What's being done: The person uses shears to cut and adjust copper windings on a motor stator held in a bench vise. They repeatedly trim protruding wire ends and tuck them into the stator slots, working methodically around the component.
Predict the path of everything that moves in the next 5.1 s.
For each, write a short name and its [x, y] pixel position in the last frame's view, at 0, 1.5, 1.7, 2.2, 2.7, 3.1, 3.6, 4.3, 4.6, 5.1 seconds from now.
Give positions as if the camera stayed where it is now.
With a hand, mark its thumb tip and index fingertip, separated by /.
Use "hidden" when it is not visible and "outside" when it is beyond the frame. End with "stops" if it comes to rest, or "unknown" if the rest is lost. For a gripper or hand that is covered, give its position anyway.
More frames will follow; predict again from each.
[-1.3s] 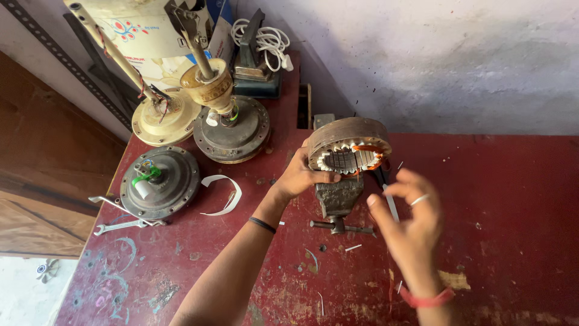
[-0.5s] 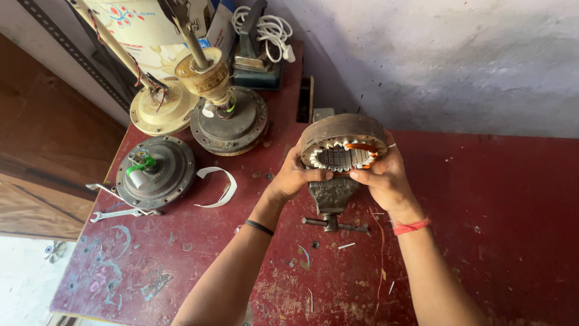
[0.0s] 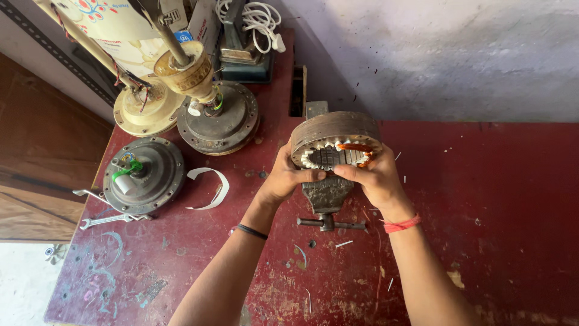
red and black handled scissors: [380, 210] [380, 210] [380, 210] [380, 210] [380, 210] [380, 210] [373, 202] hidden outside outside
left hand: [323, 176]/[320, 134] [319, 169]/[318, 144] [319, 171]/[318, 143] [322, 171]/[323, 147] [325, 173]/[323, 139] [322, 173]/[319, 132] [325, 171]/[324, 142] stops
right hand: [340, 170]/[340, 144] [346, 216]/[343, 215] [340, 253]/[339, 252] [336, 167]/[341, 131] [342, 172]/[346, 131] [383, 207]/[400, 187] [384, 202]/[388, 191] [356, 202]/[362, 201] [343, 194]/[347, 195] [347, 192]/[352, 196]

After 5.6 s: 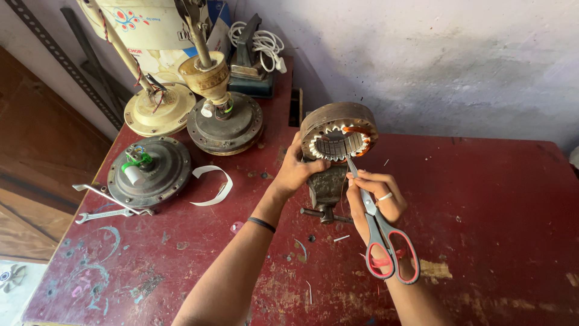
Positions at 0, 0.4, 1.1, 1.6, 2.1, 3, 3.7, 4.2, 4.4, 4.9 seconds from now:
red and black handled scissors: [375, 219] [369, 211] [350, 231] [339, 218] [327, 214] [363, 211] [388, 203] [425, 225] [400, 214] [381, 219]
right hand: [352, 180]/[357, 183] [348, 177]/[354, 180] [328, 184]/[335, 184] [321, 176]/[329, 181] [317, 170]/[322, 170] [334, 177]/[338, 175] [348, 177]/[354, 174] [377, 198]/[376, 202] [390, 222]/[391, 225] [365, 180]/[398, 136]

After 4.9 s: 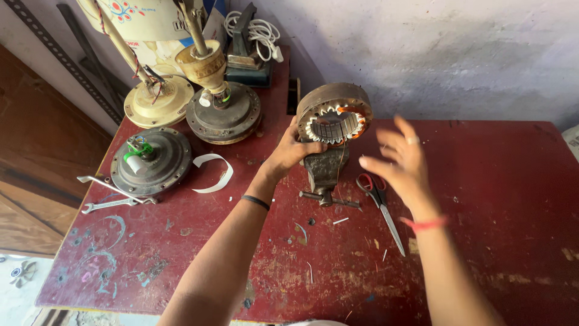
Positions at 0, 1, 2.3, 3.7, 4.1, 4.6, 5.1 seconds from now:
thin copper wire strand: [339, 172] [339, 172] [361, 216] [339, 209] [333, 219] [348, 209] [357, 143]
left hand: [325, 148]/[325, 125] [326, 145]/[325, 123] [328, 144]/[327, 126] [327, 148]/[316, 115] [334, 178]/[338, 161] [341, 175]/[345, 164] [320, 158]/[309, 150]
right hand: [362, 162]/[394, 118] [341, 142]/[349, 108] outside [351, 291]/[356, 291] [334, 283]/[340, 285] [358, 253]/[354, 254] [365, 143]/[367, 149]

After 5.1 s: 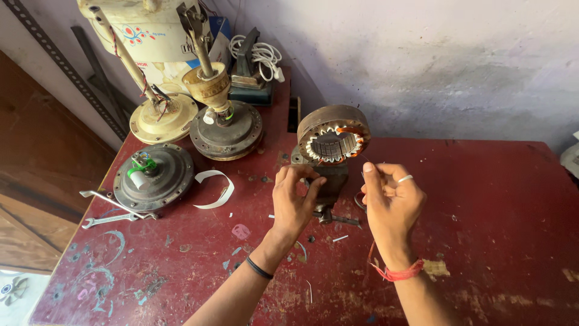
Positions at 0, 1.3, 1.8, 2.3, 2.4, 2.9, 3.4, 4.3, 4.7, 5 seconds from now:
thin copper wire strand: [360, 167] [361, 170] [347, 176] [344, 173] [344, 172] [345, 173] [350, 174] [350, 186] [345, 187] [352, 186]
left hand: [323, 179]/[312, 171] [329, 164]/[321, 130] [325, 167]/[325, 144] [331, 165]/[327, 139] [329, 167]/[327, 139] [326, 169]/[320, 127] [329, 172]/[324, 126] [325, 170]/[322, 133] [325, 167]/[327, 142] [325, 170]/[327, 138]
right hand: [367, 166]/[370, 171] [360, 169]/[362, 184] [344, 172]/[347, 181] [340, 172]/[342, 176] [340, 171]/[341, 174] [344, 172]/[342, 178] [348, 175]/[349, 175] [348, 187]/[350, 188] [342, 189]/[344, 190] [351, 189]/[359, 184]

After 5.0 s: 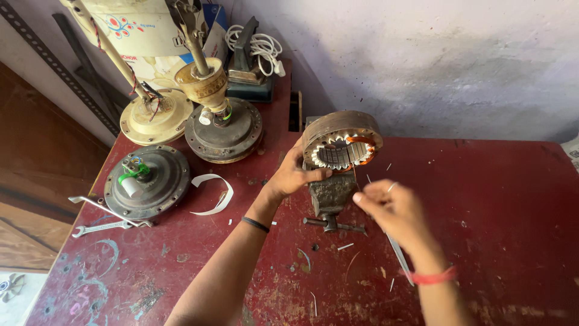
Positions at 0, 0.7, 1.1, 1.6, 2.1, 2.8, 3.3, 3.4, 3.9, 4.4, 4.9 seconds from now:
thin copper wire strand: [358, 192] [362, 208] [362, 208] [362, 208] [362, 208] [362, 208] [352, 168] [352, 168] [359, 230] [349, 234] [358, 211]
right hand: [358, 197]/[365, 190] [349, 170]/[350, 136] [347, 170]/[351, 134] [347, 165]/[357, 134] [342, 322]/[342, 307] [427, 306]/[421, 285] [353, 170]/[355, 167] [354, 169]/[355, 169] [372, 300]/[368, 302] [364, 208]/[366, 200] [361, 219]/[362, 216]

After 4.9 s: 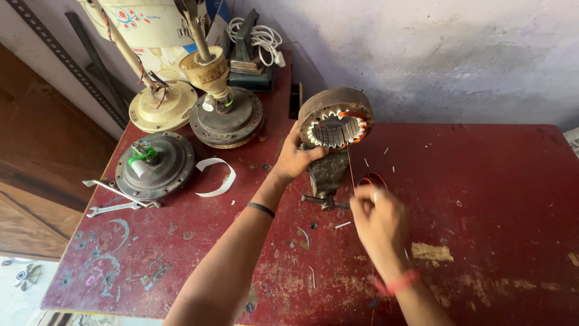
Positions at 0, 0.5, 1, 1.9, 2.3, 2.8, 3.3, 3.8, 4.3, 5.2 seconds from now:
thin copper wire strand: [354, 190] [351, 219] [346, 221] [369, 172] [361, 153] [343, 147] [343, 148] [339, 185] [355, 171] [346, 189]
left hand: [325, 151]/[323, 124] [326, 153]/[323, 128] [340, 179]/[344, 164] [337, 170]/[336, 165] [332, 161]/[312, 154] [332, 156]/[296, 122] [322, 151]/[326, 135] [323, 154]/[328, 134] [323, 152]/[326, 126] [325, 148]/[317, 129]
right hand: [357, 198]/[357, 195] [364, 297]/[368, 294] [357, 303]/[362, 299] [373, 209]/[375, 207] [356, 160]/[365, 153] [342, 149]/[345, 148] [342, 148]/[345, 148] [343, 198]/[337, 196] [354, 175]/[343, 182] [354, 204]/[341, 211]

